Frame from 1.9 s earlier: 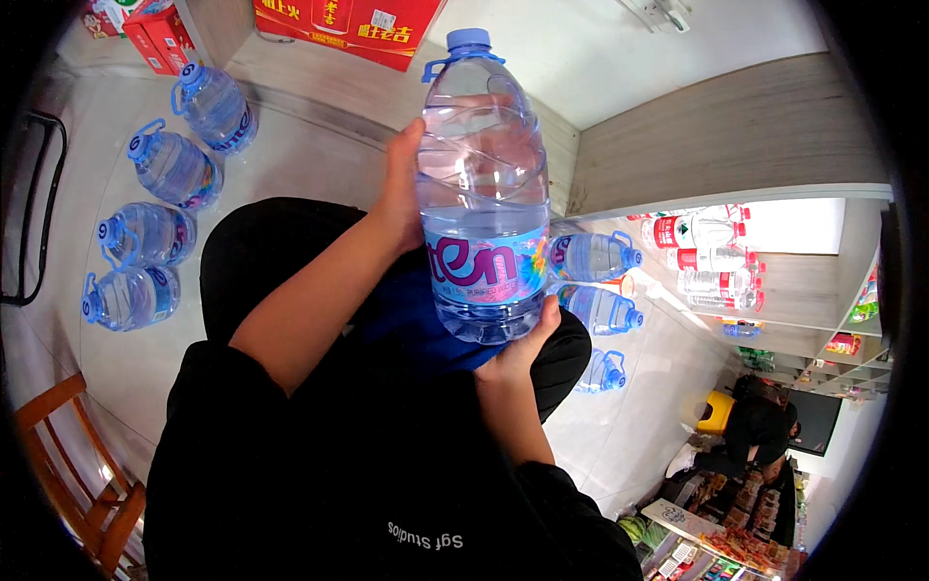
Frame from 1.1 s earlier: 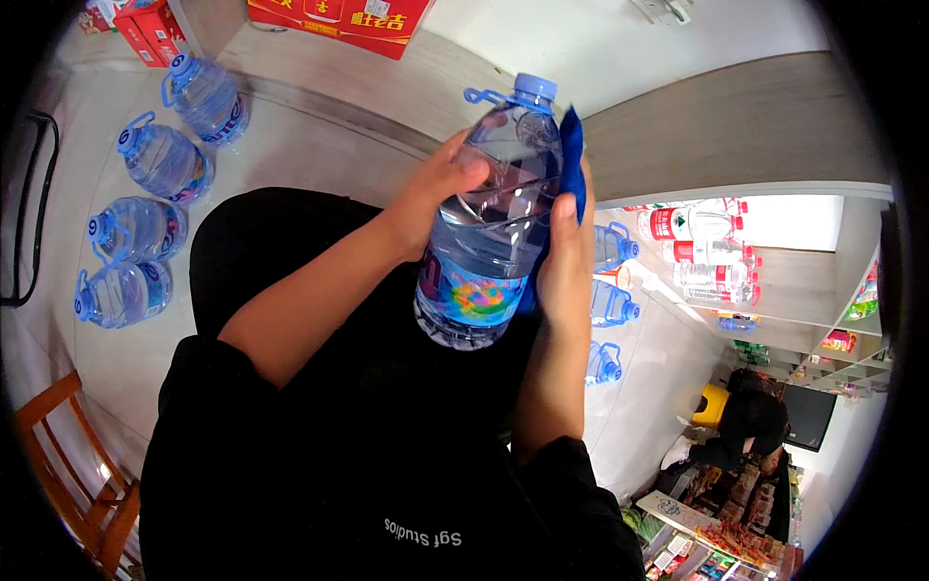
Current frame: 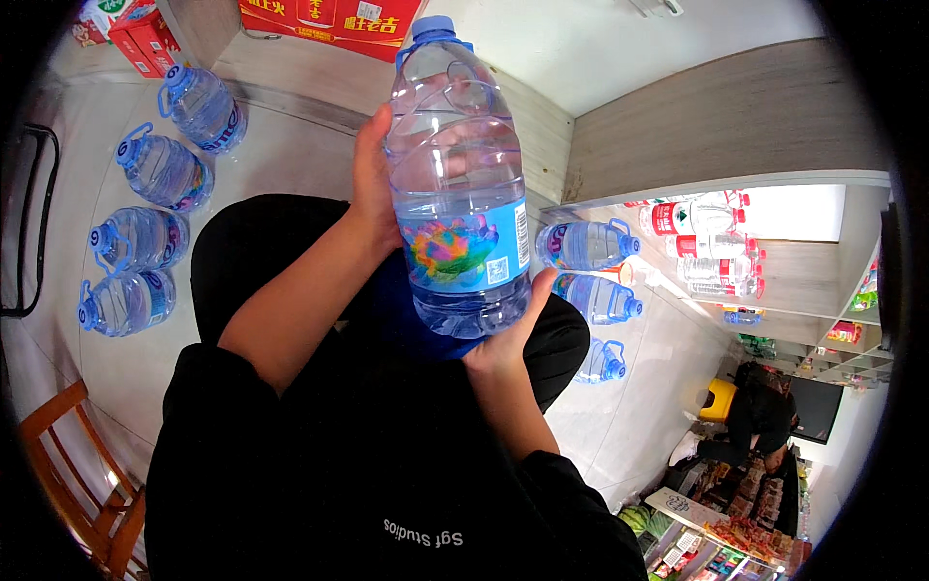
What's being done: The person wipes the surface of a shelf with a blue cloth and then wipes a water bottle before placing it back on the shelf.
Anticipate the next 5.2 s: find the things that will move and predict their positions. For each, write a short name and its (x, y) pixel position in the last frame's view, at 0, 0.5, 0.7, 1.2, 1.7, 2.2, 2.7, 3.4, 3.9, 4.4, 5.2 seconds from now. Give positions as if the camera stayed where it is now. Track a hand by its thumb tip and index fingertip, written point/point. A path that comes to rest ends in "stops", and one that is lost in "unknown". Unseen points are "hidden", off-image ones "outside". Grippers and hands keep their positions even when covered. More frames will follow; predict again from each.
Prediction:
large clear water bottle with blue cap: (457, 186) (477, 179) (459, 175) (440, 138) (437, 149) (453, 164) (445, 157) (443, 170) (441, 169) (419, 163) (401, 141)
blue cloth: (428, 334) (565, 250) (553, 234) (495, 196) (515, 196) (545, 166) (505, 223) (532, 224) (525, 188) (518, 187) (546, 217)
left hand: (381, 92)/(456, 89) (419, 87)/(455, 89) (393, 85)/(442, 89) (331, 89)/(389, 80) (328, 94)/(389, 79) (359, 98)/(430, 88) (338, 99)/(392, 87) (344, 96)/(403, 88) (353, 101)/(411, 95) (349, 111)/(417, 94) (316, 99)/(388, 66)
right hand: (555, 267)/(486, 226) (533, 276)/(549, 220) (528, 257)/(559, 206) (468, 256)/(517, 162) (554, 181)/(541, 146) (538, 166)/(554, 129) (519, 235)/(550, 181) (560, 220)/(553, 172) (488, 197)/(541, 145) (570, 110)/(542, 130) (556, 193)/(589, 163)

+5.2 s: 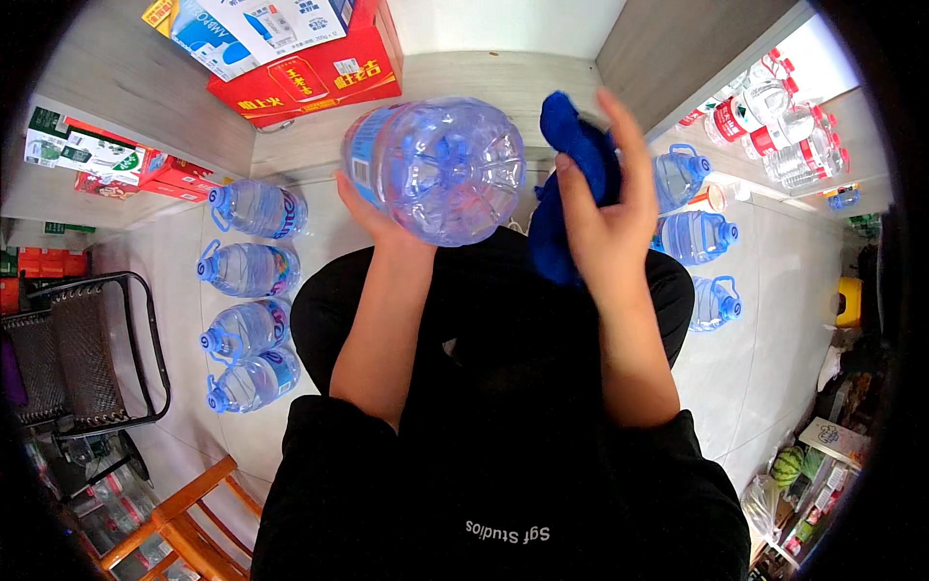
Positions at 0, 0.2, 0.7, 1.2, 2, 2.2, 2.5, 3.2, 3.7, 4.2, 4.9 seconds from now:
large clear water bottle with blue cap: (428, 167) (429, 171) (451, 175) (464, 176) (507, 197) (501, 194) (464, 189) (443, 154) (494, 152) (443, 194) (463, 170)
blue cloth: (569, 186) (530, 129) (522, 234) (647, 199) (557, 242) (553, 266) (554, 266) (526, 275) (616, 172) (554, 233) (547, 256)
left hand: (339, 166)/(378, 112) (343, 162)/(388, 107) (342, 159)/(395, 111) (407, 153)/(413, 113) (529, 234)/(476, 125) (516, 231)/(464, 122) (427, 205)/(418, 114) (337, 165)/(368, 115) (374, 126)/(430, 104) (313, 168)/(400, 105) (347, 117)/(423, 104)
right hand: (570, 156)/(582, 111) (522, 160)/(527, 120) (509, 232)/(513, 211) (665, 162)/(673, 123) (577, 143)/(524, 142) (562, 153)/(513, 160) (539, 177)/(501, 184) (606, 175)/(504, 157) (539, 233)/(621, 126) (595, 195)/(514, 165) (522, 294)/(507, 187)

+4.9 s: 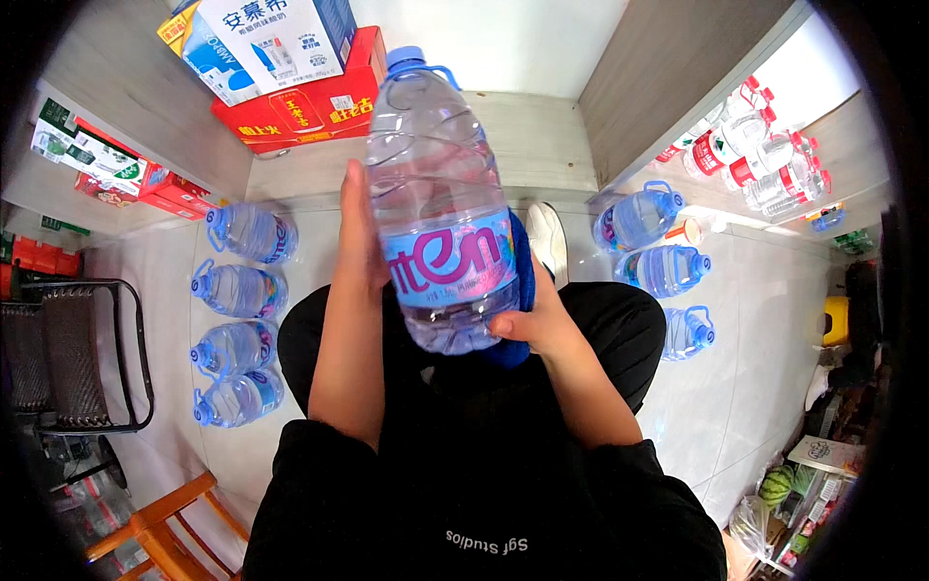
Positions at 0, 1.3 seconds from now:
blue cloth: (515, 290) (509, 331)
left hand: (336, 157)/(407, 145) (377, 164)/(420, 151)
right hand: (489, 325)/(481, 226) (480, 286)/(476, 256)

